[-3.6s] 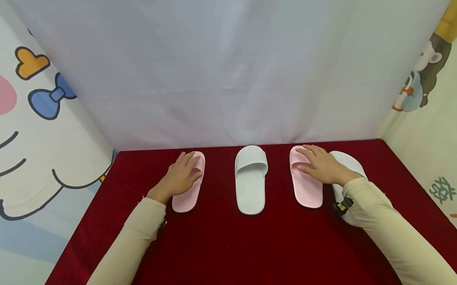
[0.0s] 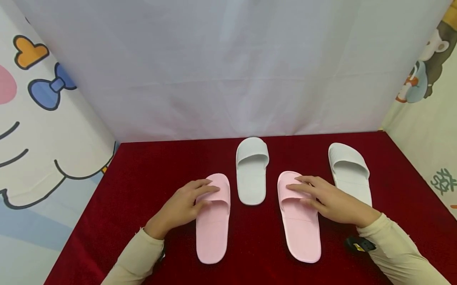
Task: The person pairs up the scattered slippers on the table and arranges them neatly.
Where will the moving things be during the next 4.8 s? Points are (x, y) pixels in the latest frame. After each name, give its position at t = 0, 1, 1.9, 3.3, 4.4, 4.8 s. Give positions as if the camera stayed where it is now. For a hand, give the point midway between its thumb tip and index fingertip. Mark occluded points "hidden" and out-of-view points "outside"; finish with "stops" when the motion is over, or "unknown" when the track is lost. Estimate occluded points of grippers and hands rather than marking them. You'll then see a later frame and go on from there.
pink slipper: (214, 218) (222, 221) (221, 221) (184, 213) (185, 181) (187, 172)
pink slipper: (299, 216) (272, 220) (260, 221) (220, 211) (217, 179) (216, 171)
left hand: (212, 193) (222, 194) (221, 194) (185, 187) (187, 161) (188, 154)
right hand: (290, 192) (261, 195) (249, 196) (211, 189) (209, 162) (209, 155)

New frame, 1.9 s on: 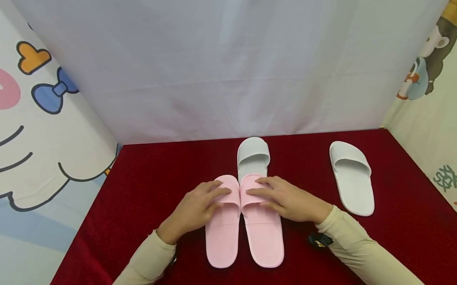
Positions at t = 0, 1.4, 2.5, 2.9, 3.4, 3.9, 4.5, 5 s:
pink slipper: (223, 221) (186, 214) (187, 182) (188, 173) (188, 175) (188, 175) (186, 168) (186, 168)
pink slipper: (262, 220) (221, 211) (219, 179) (218, 171) (218, 173) (218, 172) (214, 161) (214, 161)
left hand: (222, 194) (186, 188) (188, 162) (189, 154) (189, 156) (188, 158) (199, 184) (212, 188)
right hand: (250, 196) (213, 189) (210, 163) (210, 156) (210, 157) (216, 159) (249, 178) (274, 183)

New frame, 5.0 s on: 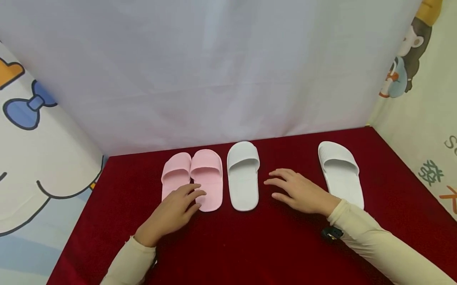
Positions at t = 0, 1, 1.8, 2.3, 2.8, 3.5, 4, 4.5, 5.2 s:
white slipper: (243, 176) (243, 177) (241, 181) (238, 202) (234, 215) (231, 222) (232, 223) (235, 226) (236, 228)
white slipper: (342, 177) (341, 179) (336, 185) (336, 192) (336, 200) (334, 207) (324, 212) (317, 216) (300, 224)
left hand: (202, 196) (242, 157) (240, 161) (236, 180) (230, 192) (229, 197) (230, 198) (232, 199) (234, 200)
right hand: (264, 187) (321, 152) (320, 159) (319, 166) (322, 175) (320, 180) (311, 185) (304, 188) (287, 194)

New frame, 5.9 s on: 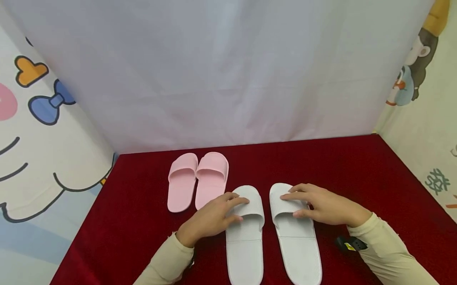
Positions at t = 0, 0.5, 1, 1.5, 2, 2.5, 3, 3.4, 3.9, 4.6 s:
white slipper: (245, 236) (245, 236) (245, 237) (245, 236) (245, 234) (243, 224) (242, 216) (242, 208) (242, 201) (243, 195)
white slipper: (296, 234) (292, 235) (288, 236) (288, 235) (287, 233) (284, 224) (281, 215) (281, 208) (279, 201) (279, 194)
left hand: (242, 207) (243, 207) (244, 208) (245, 207) (244, 205) (243, 195) (241, 189) (242, 183) (242, 177) (242, 172)
right hand: (281, 203) (278, 204) (274, 205) (274, 204) (273, 202) (271, 193) (267, 187) (268, 181) (267, 175) (267, 170)

